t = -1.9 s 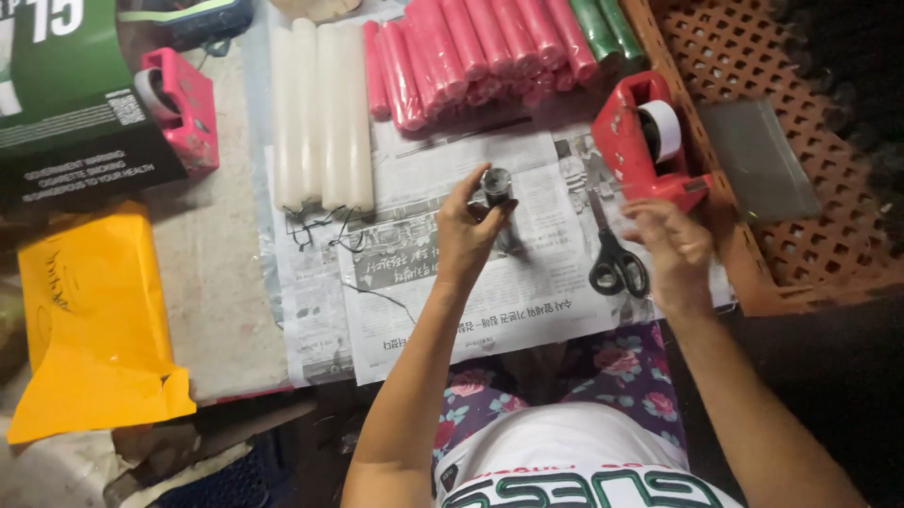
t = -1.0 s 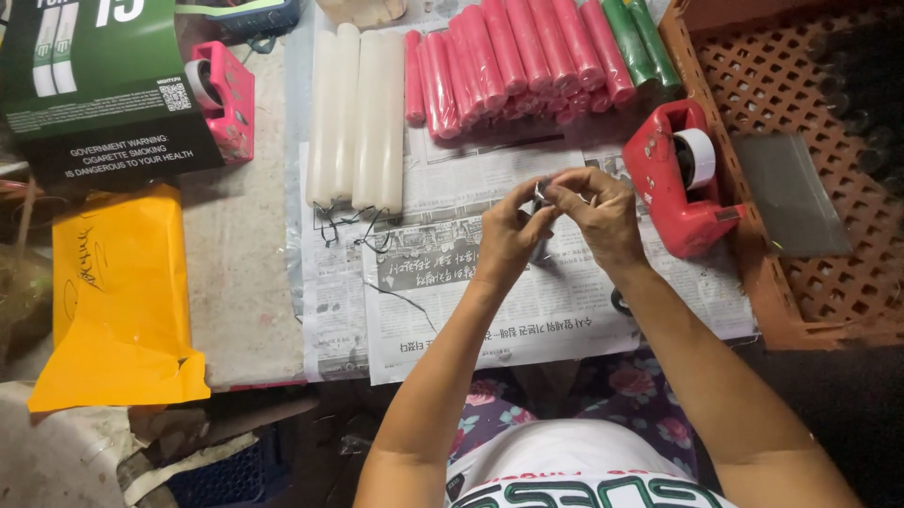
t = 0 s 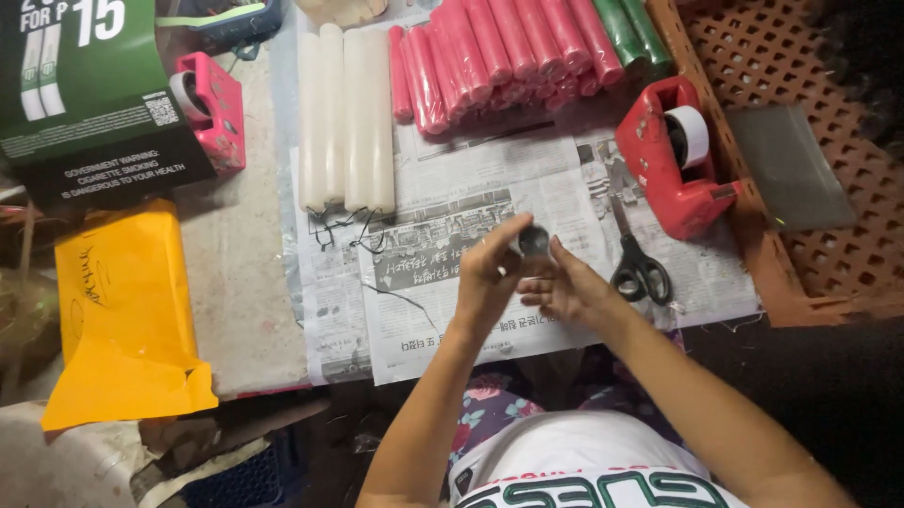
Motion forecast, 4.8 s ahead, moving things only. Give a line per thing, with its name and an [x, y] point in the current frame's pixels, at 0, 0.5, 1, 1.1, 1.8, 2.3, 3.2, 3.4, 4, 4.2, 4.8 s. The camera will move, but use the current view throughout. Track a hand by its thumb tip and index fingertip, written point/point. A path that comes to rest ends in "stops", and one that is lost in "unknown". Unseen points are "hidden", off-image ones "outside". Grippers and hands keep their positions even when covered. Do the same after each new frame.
black candle wrapped in clear plastic: [534, 251] [518, 206] [511, 213] [510, 216] [513, 216] [514, 215] [515, 218] [514, 217] [518, 224] [524, 226] [531, 228]
left hand: [533, 259]/[528, 215] [502, 260]/[478, 223] [524, 211]/[501, 181] [528, 212]/[504, 184] [522, 214]/[512, 192] [520, 210]/[510, 187] [534, 211]/[506, 176] [539, 221]/[507, 174] [533, 207]/[519, 176] [546, 217]/[533, 185] [548, 235]/[530, 195]
right hand: [554, 237]/[522, 268] [510, 241]/[518, 212] [511, 248]/[514, 216] [577, 212]/[580, 190] [716, 175]/[717, 185] [716, 221]/[714, 227] [603, 215]/[593, 212] [544, 178]/[522, 189] [521, 189]/[525, 180] [522, 191]/[533, 170] [569, 160]/[566, 146]

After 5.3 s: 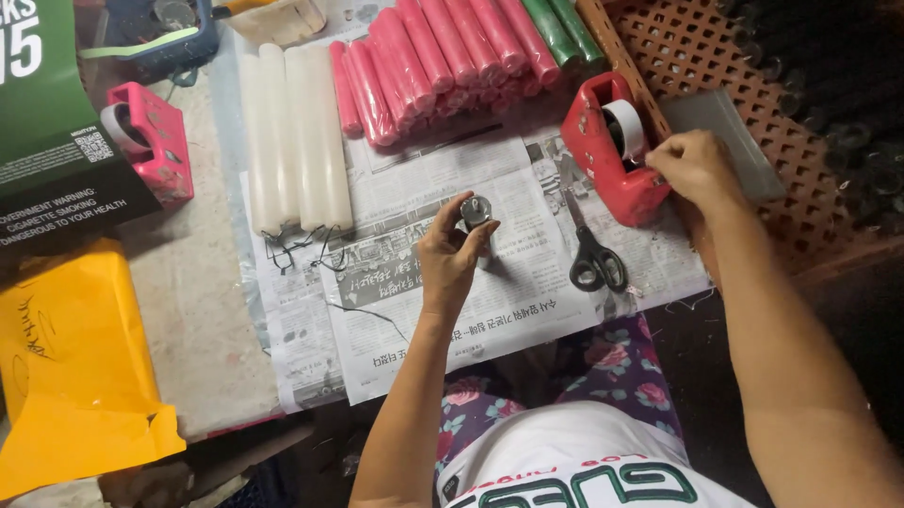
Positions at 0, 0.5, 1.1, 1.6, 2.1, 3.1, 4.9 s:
black candle wrapped in clear plastic: [477, 226] [468, 221] [482, 217] [489, 221] [510, 228] [489, 226] [524, 21]
left hand: [496, 225]/[473, 195] [487, 207]/[458, 188] [498, 210]/[466, 183] [496, 207]/[479, 183] [519, 240]/[481, 185] [492, 236]/[496, 245] [395, 314]/[368, 299]
right hand: [651, 158]/[650, 165] [655, 205]/[652, 212] [515, 185]/[494, 194] [484, 190]/[485, 182] [486, 199]/[477, 189] [532, 235]/[518, 241] unknown

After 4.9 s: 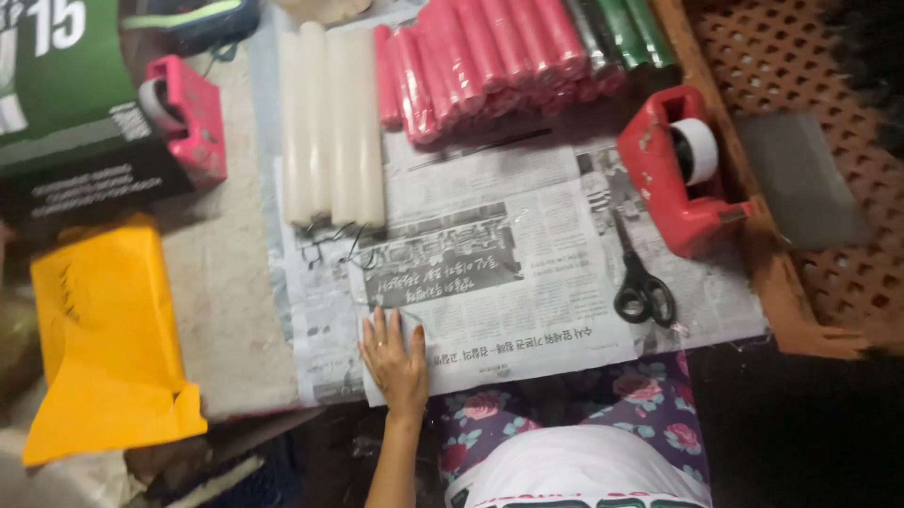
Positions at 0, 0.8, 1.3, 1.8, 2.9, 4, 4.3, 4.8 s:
stack of clear plastic sheets: [802, 179] [802, 179] [802, 179] [778, 186] [766, 186] [768, 191] [760, 183] [767, 181]
left hand: [420, 328]/[394, 310] [383, 274]/[365, 255] [425, 333]/[382, 311] [419, 333]/[385, 314] [416, 331]/[383, 313] unknown

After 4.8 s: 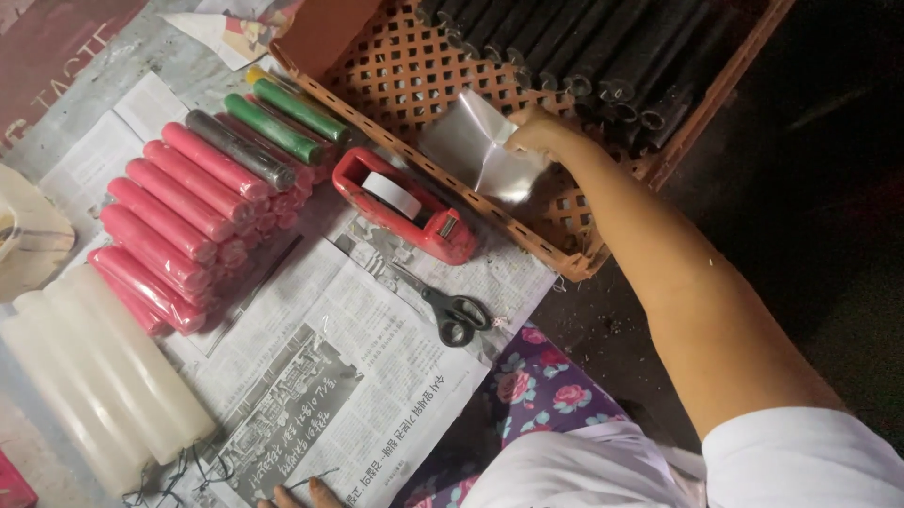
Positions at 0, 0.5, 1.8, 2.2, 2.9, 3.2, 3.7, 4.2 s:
stack of clear plastic sheets: [483, 148] [485, 152] [361, 376] [359, 377] [365, 385] [367, 386] [373, 384] [364, 391]
black candle: hidden hidden hidden hidden hidden hidden [705, 39] [674, 122]
right hand: [498, 154]/[503, 128] [515, 150]/[507, 136] [383, 370]/[382, 353] [392, 366]/[389, 353] [413, 343]/[402, 318] [555, 82]/[531, 68] [642, 75]/[651, 50] [755, 76]/[726, 85]

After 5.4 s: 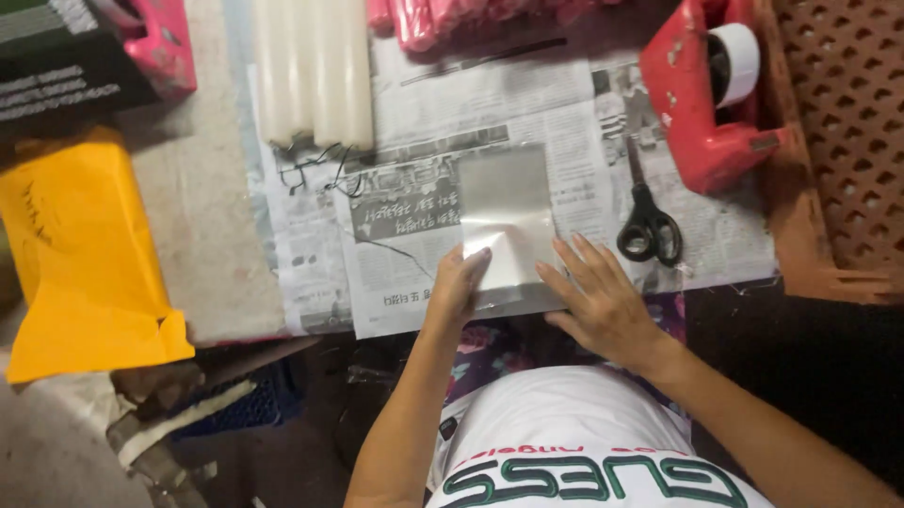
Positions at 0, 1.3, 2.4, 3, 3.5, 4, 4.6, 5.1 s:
stack of clear plastic sheets: [508, 229] [506, 192] [511, 181] [495, 190] [486, 223] [477, 218] [492, 249] [499, 265]
left hand: [500, 248]/[493, 241] [492, 240]/[500, 227] [497, 189]/[487, 167] [504, 208]/[500, 186] [483, 220]/[485, 197] [474, 206]/[491, 208] [474, 222]/[488, 221] [500, 241]/[503, 231]
right hand: [545, 313]/[538, 266] [530, 230]/[523, 200] [518, 208]/[505, 198] [508, 224]/[489, 202] [513, 212]/[528, 132] [512, 241]/[492, 198] [529, 254]/[509, 245] [504, 276]/[496, 270]

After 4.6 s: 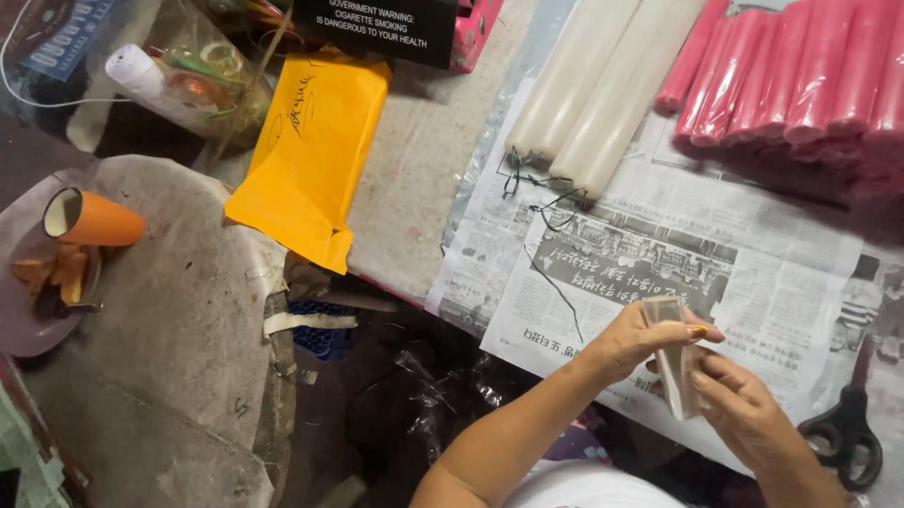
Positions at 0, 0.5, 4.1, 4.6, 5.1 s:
stack of clear plastic sheets: [674, 356] [661, 372] hidden hidden hidden
left hand: [699, 330]/[711, 337] [692, 355]/[693, 346] unknown
right hand: [696, 379]/[673, 356] [653, 382]/[644, 370] unknown

